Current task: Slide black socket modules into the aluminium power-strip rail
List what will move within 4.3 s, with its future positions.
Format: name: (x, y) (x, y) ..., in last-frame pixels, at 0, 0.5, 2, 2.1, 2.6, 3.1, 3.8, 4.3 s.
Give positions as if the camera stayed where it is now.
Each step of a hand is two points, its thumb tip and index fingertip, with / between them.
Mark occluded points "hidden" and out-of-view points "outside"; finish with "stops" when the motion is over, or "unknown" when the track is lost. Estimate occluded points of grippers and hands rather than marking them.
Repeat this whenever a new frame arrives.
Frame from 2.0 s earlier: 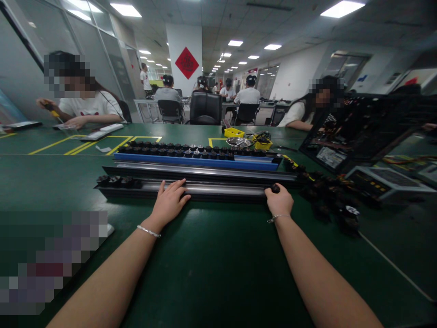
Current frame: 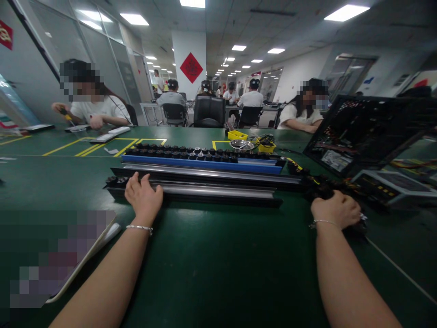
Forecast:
black socket module: hidden hidden (139, 183) (139, 183) (141, 183) (143, 183) (151, 183) (155, 183)
left hand: (158, 186)/(148, 174) (152, 186)/(140, 180) (148, 185)/(148, 183) (148, 185)/(148, 183) (150, 186)/(149, 183) (152, 186)/(152, 182) (158, 187)/(159, 183) (162, 187)/(162, 183)
right hand: (321, 199)/(330, 189) (266, 190)/(263, 184) stops

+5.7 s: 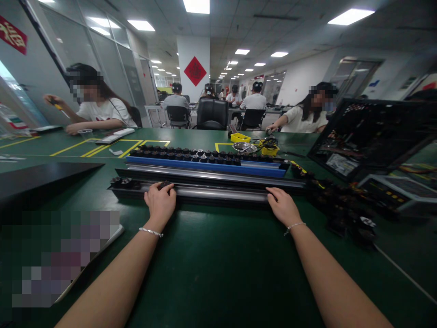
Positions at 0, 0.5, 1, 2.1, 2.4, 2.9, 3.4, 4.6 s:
black socket module: (165, 185) (167, 185) (170, 185) (173, 186) (174, 186) (175, 186) (177, 187) (182, 187)
left hand: (172, 189)/(172, 185) (174, 189)/(175, 186) (177, 190)/(176, 186) (181, 191)/(181, 187) (181, 191)/(181, 187) (182, 191)/(182, 187) (183, 192)/(184, 187) (188, 193)/(189, 188)

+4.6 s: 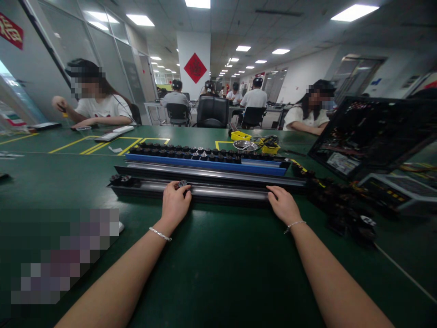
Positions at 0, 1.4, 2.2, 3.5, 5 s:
black socket module: (182, 185) (191, 186) (194, 187) (200, 188) (208, 189)
left hand: (188, 191)/(189, 186) (193, 195)/(195, 190) (187, 193)/(185, 185) (192, 196)/(192, 187) (196, 199)/(201, 191)
right hand: (270, 193)/(265, 187) (270, 193)/(265, 187) (270, 193)/(265, 187) (270, 193)/(266, 188) (220, 204)/(212, 194)

